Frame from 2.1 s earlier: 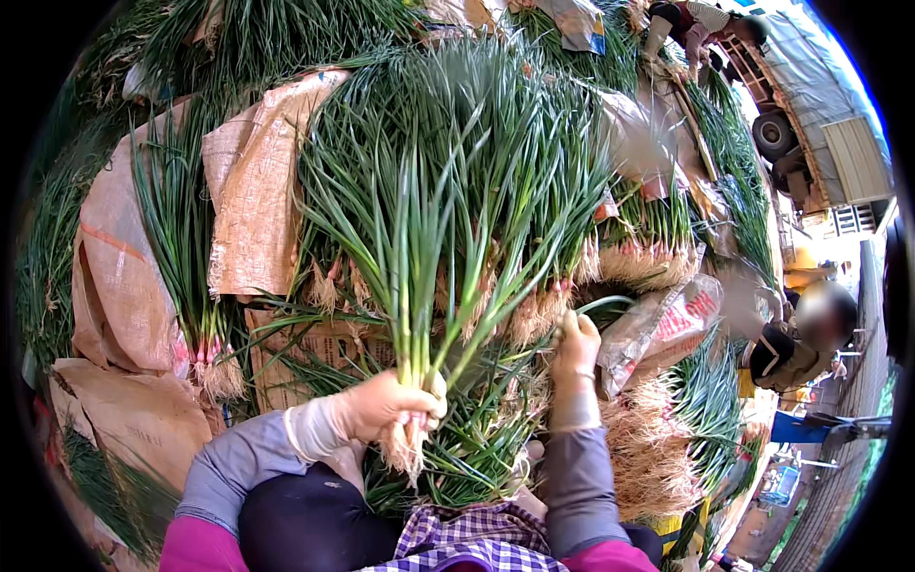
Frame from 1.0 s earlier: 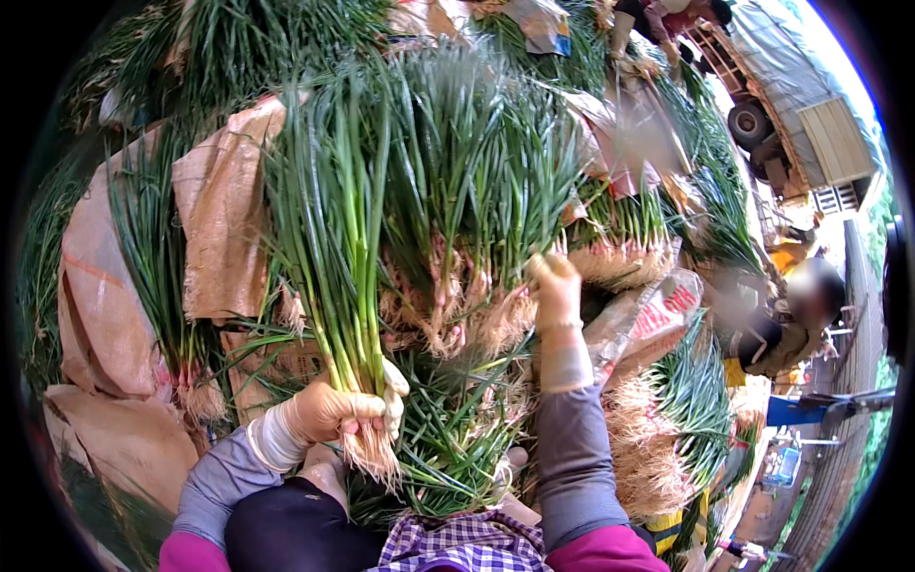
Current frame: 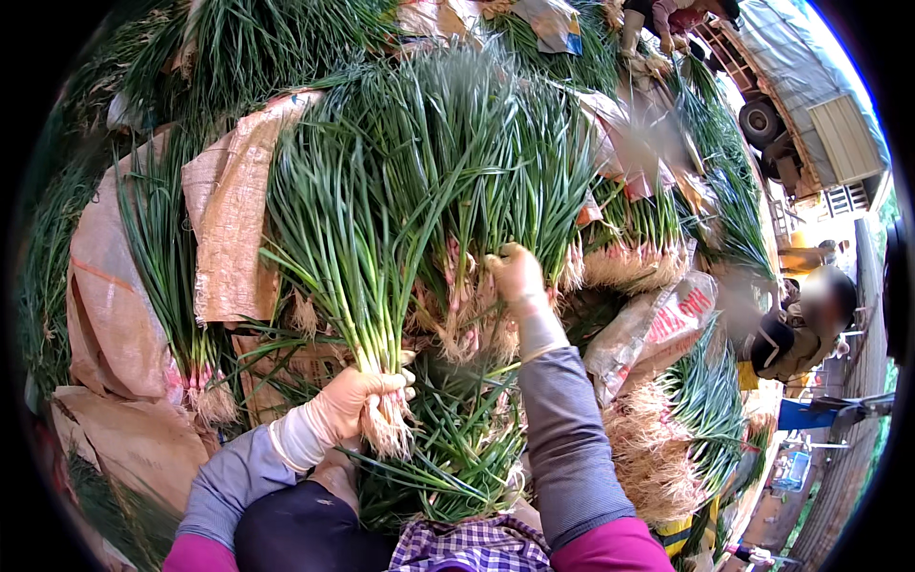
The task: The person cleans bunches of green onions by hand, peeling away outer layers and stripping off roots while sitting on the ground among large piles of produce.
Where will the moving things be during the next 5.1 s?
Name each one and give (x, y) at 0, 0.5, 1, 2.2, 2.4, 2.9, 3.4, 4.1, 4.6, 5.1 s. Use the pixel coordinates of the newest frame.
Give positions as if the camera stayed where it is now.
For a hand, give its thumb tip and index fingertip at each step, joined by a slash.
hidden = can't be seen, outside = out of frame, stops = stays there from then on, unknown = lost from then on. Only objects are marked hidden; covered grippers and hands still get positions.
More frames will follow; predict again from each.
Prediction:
bunch of green onions: (366, 293) (375, 311) (367, 315) (265, 306) (302, 288) (359, 310) (340, 313) (350, 314) (374, 317) (336, 304)
single green onion: (497, 214) (468, 292) (441, 311) hidden hidden hidden hidden hidden hidden hidden
single green onion: hidden hidden hidden hidden (459, 230) (464, 282) (418, 306) hidden hidden hidden
single green onion: hidden hidden hidden hidden hidden hidden hidden (485, 263) (462, 296) (385, 279)
left hand: (401, 383)/(410, 361) (409, 404)/(419, 389) (402, 402)/(407, 384) (273, 421)/(275, 402) (344, 374)/(361, 324) (399, 407)/(409, 385) (377, 403)/(387, 380) (384, 409)/(399, 380) (406, 411)/(416, 397) (376, 396)/(386, 364)
right hand: (496, 256)/(502, 252) (450, 356)/(439, 357) (478, 336)/(472, 345) (414, 432)/(411, 429) (462, 272)/(472, 271) (458, 328)/(457, 326) (420, 401)/(434, 395) (481, 312)/(494, 303) (436, 366)/(430, 375) (479, 308)/(477, 306)

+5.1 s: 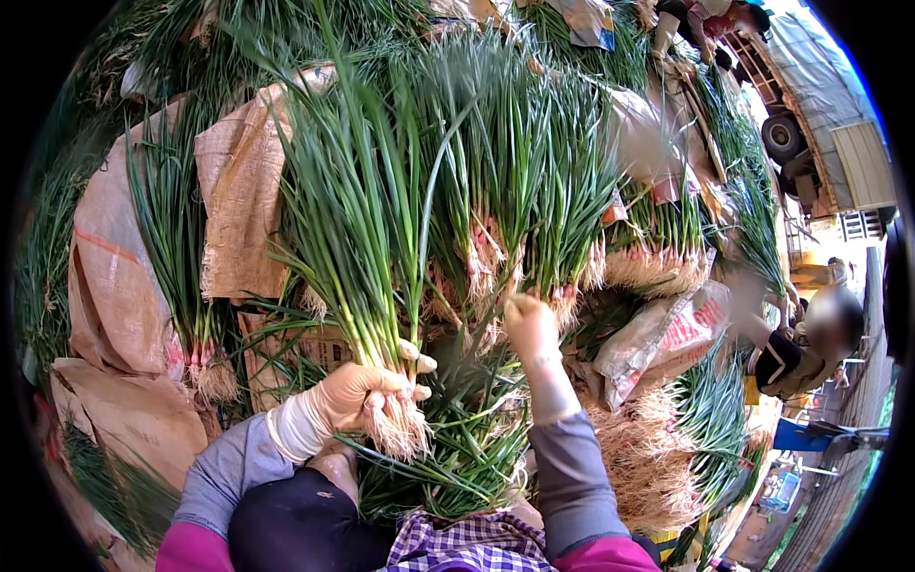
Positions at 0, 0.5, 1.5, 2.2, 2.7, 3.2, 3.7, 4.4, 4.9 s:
bunch of green onions: (365, 286) (389, 299) (391, 301) (373, 299) (312, 293) (359, 294) (374, 287) (375, 319) (394, 322)
single green onion: (520, 243) (532, 280) hidden hidden hidden hidden hidden hidden hidden
single green onion: hidden hidden (514, 266) (414, 281) hidden hidden hidden hidden hidden
single green onion: hidden hidden hidden hidden hidden (516, 276) (413, 286) hidden hidden
single green onion: hidden hidden hidden hidden hidden hidden hidden (475, 247) (514, 280)
left hand: (399, 386)/(412, 354) (417, 398)/(436, 370) (420, 398)/(438, 377) (377, 402)/(406, 371) (323, 416)/(349, 373) (385, 391)/(405, 365) (406, 387)/(421, 365) (412, 421)/(418, 411) (420, 428)/(424, 427)
right hand: (509, 302)/(508, 300) (510, 335)/(501, 328) (499, 314)/(499, 306) (452, 355)/(445, 340) (451, 317)/(455, 307) (495, 329)/(484, 323) (425, 337)/(424, 330) (473, 319)/(475, 310) (518, 329)/(511, 333)

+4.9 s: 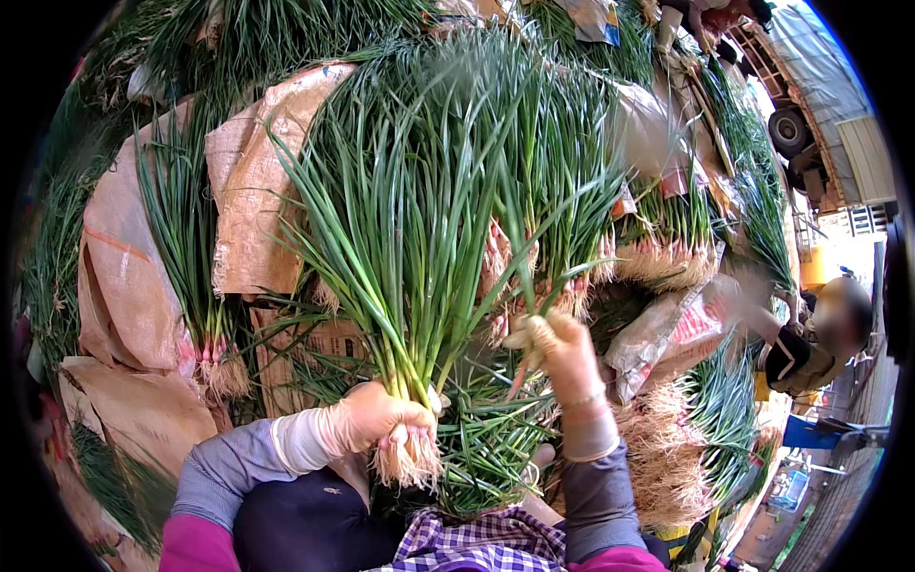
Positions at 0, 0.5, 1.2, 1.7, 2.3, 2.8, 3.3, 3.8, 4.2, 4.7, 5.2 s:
bunch of green onions: (403, 315) (402, 308) (364, 292) (375, 280) (379, 279) (380, 279) (399, 286) (371, 273) (402, 291) (402, 302) (369, 295)
single green onion: (523, 272) (439, 293) hidden hidden hidden hidden hidden hidden hidden hidden hidden
single green onion: hidden hidden hidden (497, 160) (450, 267) hidden hidden hidden hidden hidden hidden
single green onion: hidden hidden hidden hidden hidden (514, 208) (440, 277) hidden hidden hidden hidden
single green onion: hidden hidden hidden hidden hidden hidden hidden (632, 206) (499, 297) (474, 281) hidden
left hand: (430, 421)/(433, 421) (440, 401)/(450, 411) (384, 404)/(400, 386) (411, 379)/(426, 343) (408, 384)/(422, 370) (413, 370)/(426, 356) (418, 387)/(428, 377) (381, 378)/(420, 333) (427, 392)/(442, 386) (421, 392)/(428, 378) (400, 379)/(416, 361)
right hand: (528, 321)/(521, 324) (432, 355)/(447, 369) (480, 433)/(459, 421) (491, 212)/(503, 194) (481, 310)/(478, 319) (504, 267)/(500, 253) (450, 324)/(443, 335) (642, 248)/(631, 241) (465, 373)/(463, 360) (466, 326)/(463, 336) (505, 300)/(499, 250)

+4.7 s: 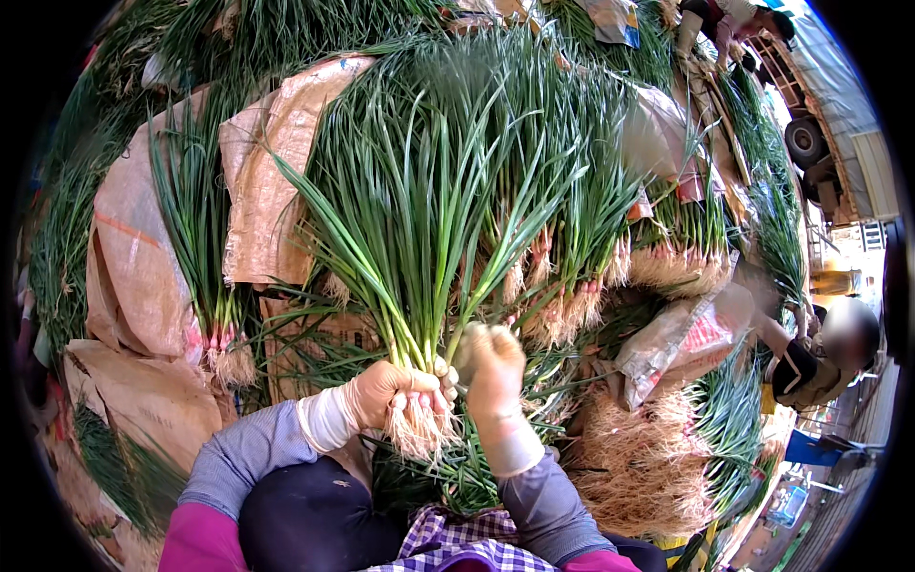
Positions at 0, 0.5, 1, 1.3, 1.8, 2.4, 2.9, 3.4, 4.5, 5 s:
bunch of green onions: (415, 297) (382, 289) (362, 262) (386, 271) (384, 280) (396, 288) (378, 276) (390, 280) (420, 291) (400, 293)
single green onion: hidden hidden hidden (505, 188) (566, 213) (475, 268) hidden hidden hidden hidden
single green onion: hidden hidden hidden hidden hidden hidden hidden (609, 242) (504, 285) (501, 279)
left hand: (430, 389)/(438, 375) (410, 376)/(426, 357) (407, 381)/(418, 359) (420, 345)/(432, 338) (416, 364)/(433, 346) (416, 388)/(429, 378) (389, 381)/(401, 363) (411, 361)/(427, 365) (446, 391)/(455, 378) (427, 392)/(440, 381)
right hand: (479, 324)/(475, 334) (519, 300)/(515, 249) (456, 468)/(441, 463) (504, 241)/(513, 238) (585, 253)/(590, 245) (505, 309)/(502, 313) (584, 242)/(589, 239) (605, 288)/(621, 272) (491, 338)/(486, 350) (474, 313)/(468, 292)

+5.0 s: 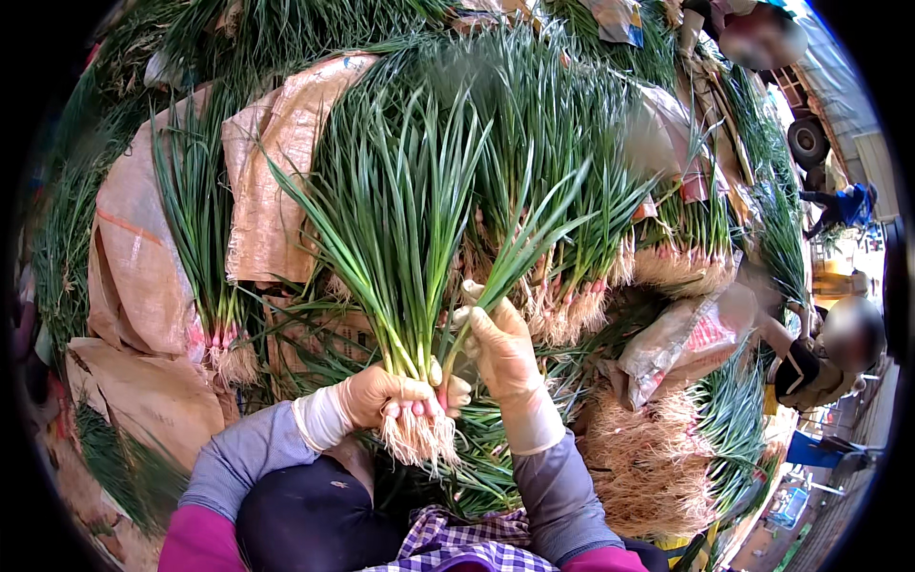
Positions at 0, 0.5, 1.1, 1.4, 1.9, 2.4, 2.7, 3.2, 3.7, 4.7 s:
bunch of green onions: (400, 293) (407, 303) (398, 292) (366, 265) (401, 285) (336, 273) (380, 271) (412, 296) (356, 273) (384, 280)
single green onion: (500, 279) (482, 270) (445, 275) hidden hidden hidden hidden hidden hidden hidden
single green onion: hidden hidden hidden (588, 242) (533, 280) (394, 257) hidden hidden hidden hidden
single green onion: hidden hidden hidden hidden hidden hidden (621, 227) (535, 284) hidden hidden
left hand: (427, 392)/(440, 380) (432, 396)/(442, 381) (412, 379)/(434, 360) (393, 377)/(407, 337) (430, 377)/(441, 362) (348, 402)/(372, 363) (400, 364)/(424, 337) (435, 395)/(444, 385) (381, 373)/(403, 344) (404, 378)/(426, 354)
right hand: (474, 312)/(468, 292) (477, 317)/(468, 323) (529, 468)/(527, 460) (578, 283)/(590, 277) (498, 341)/(495, 338) (530, 340)/(539, 338) (608, 256)/(608, 252) (513, 324)/(507, 318) (482, 468)/(463, 454) (601, 252)/(603, 247)

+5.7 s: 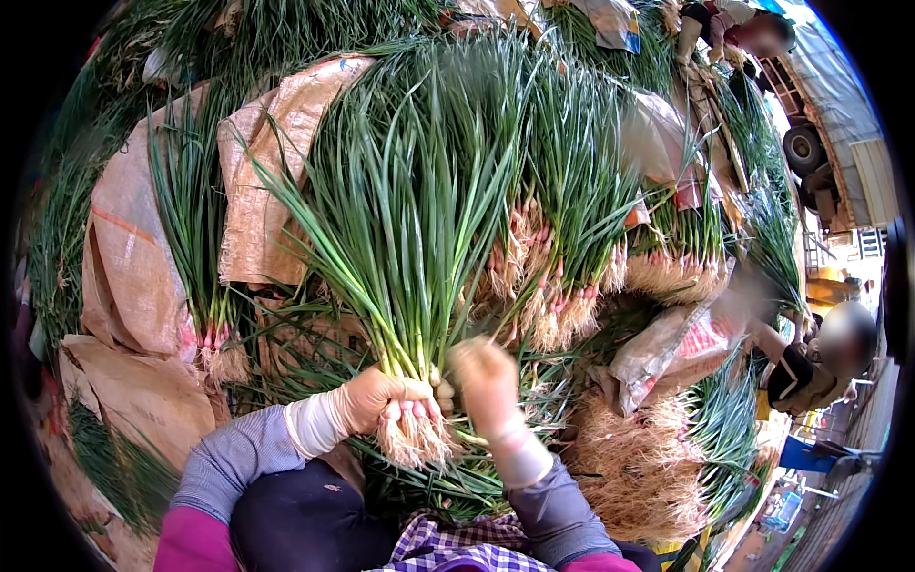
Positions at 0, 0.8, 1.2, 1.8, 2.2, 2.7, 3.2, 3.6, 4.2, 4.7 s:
bunch of green onions: (406, 293) (380, 262) (391, 286) (384, 293) (378, 287) (383, 278) (388, 284) (368, 280) (378, 285) (388, 294)
single green onion: hidden (572, 203) (465, 276) (449, 286) hidden hidden hidden hidden hidden hidden
single green onion: hidden hidden hidden hidden hidden hidden hidden (571, 196) (583, 182) (518, 279)
left hand: (428, 394)/(440, 385) (406, 373)/(423, 336) (420, 381)/(429, 386) (416, 381)/(433, 379) (394, 380)/(420, 358) (404, 373)/(425, 353) (391, 382)/(423, 366) (378, 385)/(405, 354) (390, 385)/(419, 368) (413, 395)/(438, 376)
right hand: (474, 340)/(467, 350) (562, 243)/(581, 234) (436, 356)/(434, 346) (448, 355)/(455, 353) (476, 283)/(477, 279) (562, 257)/(560, 263) (468, 346)/(467, 350) (560, 249)/(589, 233) (583, 192)/(588, 184) (502, 331)/(501, 336)

